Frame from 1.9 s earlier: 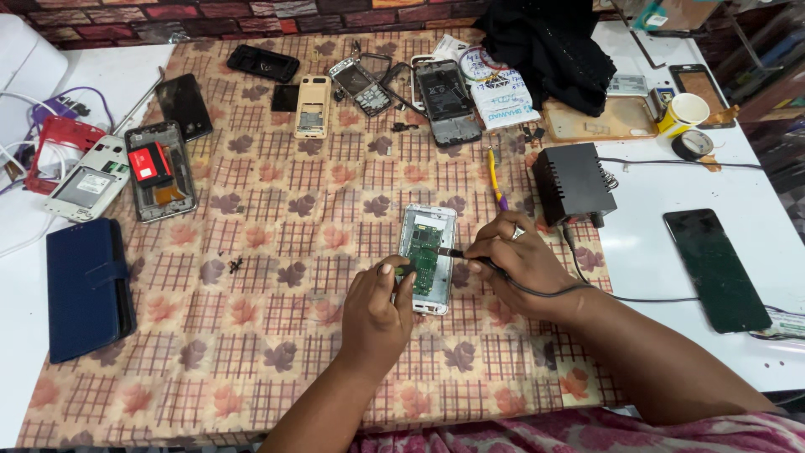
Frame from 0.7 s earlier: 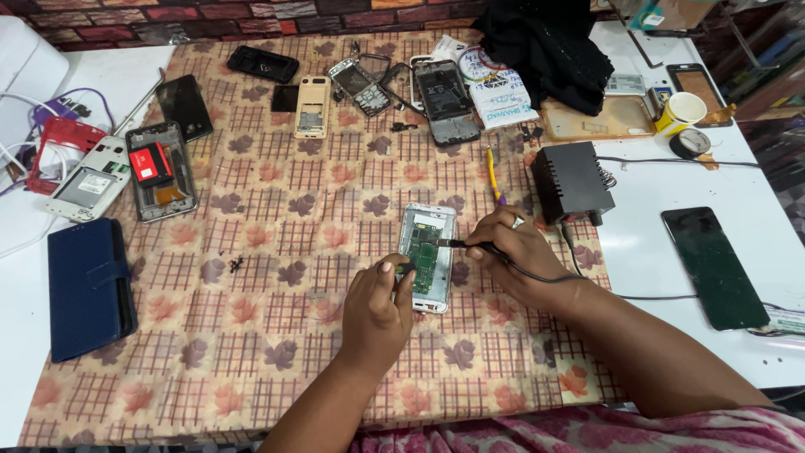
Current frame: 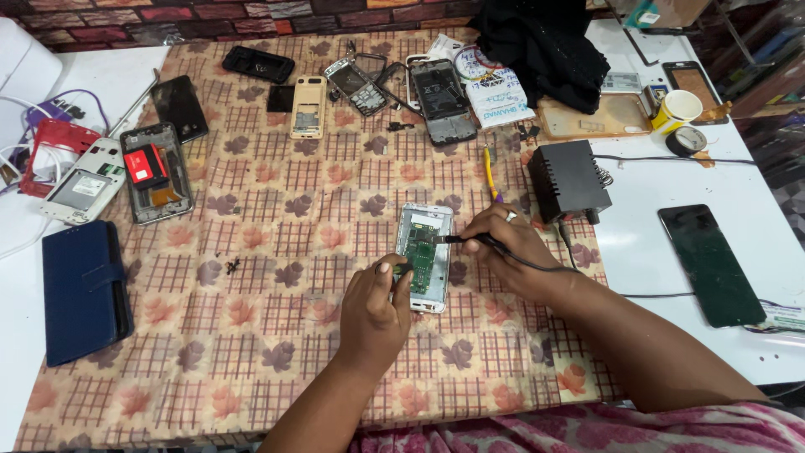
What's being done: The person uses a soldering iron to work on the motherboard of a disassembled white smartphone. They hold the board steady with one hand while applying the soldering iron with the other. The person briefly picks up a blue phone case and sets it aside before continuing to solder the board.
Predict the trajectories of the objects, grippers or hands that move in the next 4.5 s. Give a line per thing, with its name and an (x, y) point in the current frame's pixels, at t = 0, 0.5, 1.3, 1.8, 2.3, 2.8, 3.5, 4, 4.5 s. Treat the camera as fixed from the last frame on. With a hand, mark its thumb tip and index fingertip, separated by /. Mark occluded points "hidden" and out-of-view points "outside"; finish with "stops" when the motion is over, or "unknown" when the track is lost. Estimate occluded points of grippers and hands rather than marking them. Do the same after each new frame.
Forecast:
black corded soldering iron: (465, 239) (466, 238) (469, 247) (460, 275) (457, 279) (457, 279) (457, 281) (458, 271) (462, 262)
small screwdriver with yellow-green and black handle: (401, 269) (400, 270) (373, 244) (404, 190) (403, 192) (403, 193) (405, 197) stops
left hand: (408, 274)/(388, 268) (408, 274)/(386, 268) (383, 251)/(340, 225) (413, 203)/(389, 156) (413, 206)/(389, 166) (415, 210)/(389, 171) (415, 211)/(394, 177) stops
right hand: (466, 247)/(468, 238) (466, 247)/(468, 236) (465, 257)/(467, 247) (464, 285)/(457, 273) (468, 297)/(457, 280) (469, 298)/(458, 281) (474, 299)/(458, 282) (467, 290)/(459, 275) (468, 274)/(465, 260)

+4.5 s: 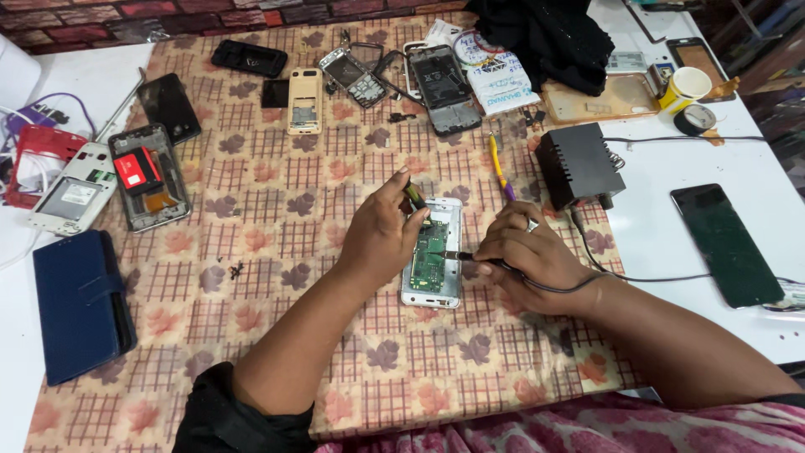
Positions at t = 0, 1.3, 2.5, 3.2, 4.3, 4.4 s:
black corded soldering iron: (477, 258) (479, 262) (477, 261) (479, 265) (489, 242) (490, 242)
left hand: (424, 212)/(401, 177) (432, 215)/(415, 177) (429, 219)/(419, 186) (422, 209)/(391, 166) (429, 214)/(404, 169) (428, 215)/(404, 171)
right hand: (483, 270)/(480, 256) (475, 269)/(485, 264) (478, 274)/(479, 263) (475, 279)/(478, 270) (493, 240)/(500, 234) (493, 238)/(503, 235)

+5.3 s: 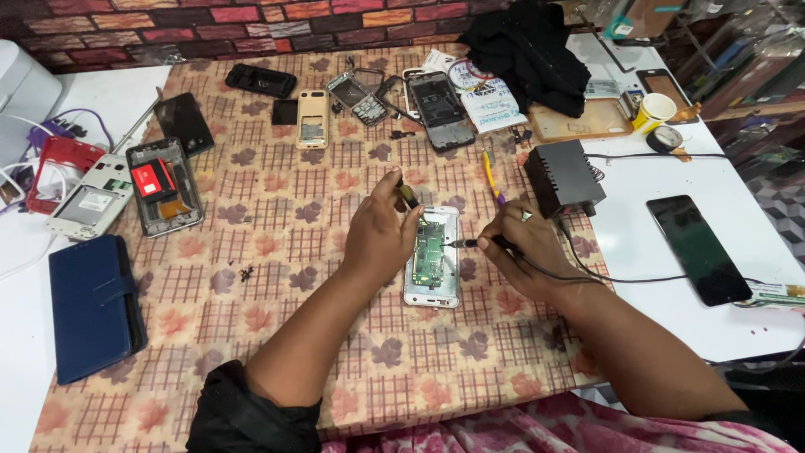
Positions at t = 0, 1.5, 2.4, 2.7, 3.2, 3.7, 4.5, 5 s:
right hand: (480, 242)/(489, 238) (474, 246)/(482, 244) (470, 250)/(475, 244) (471, 250)/(474, 244) (473, 250)/(476, 244) (473, 252)/(473, 248) (471, 255)/(473, 249) (468, 258)/(472, 252)

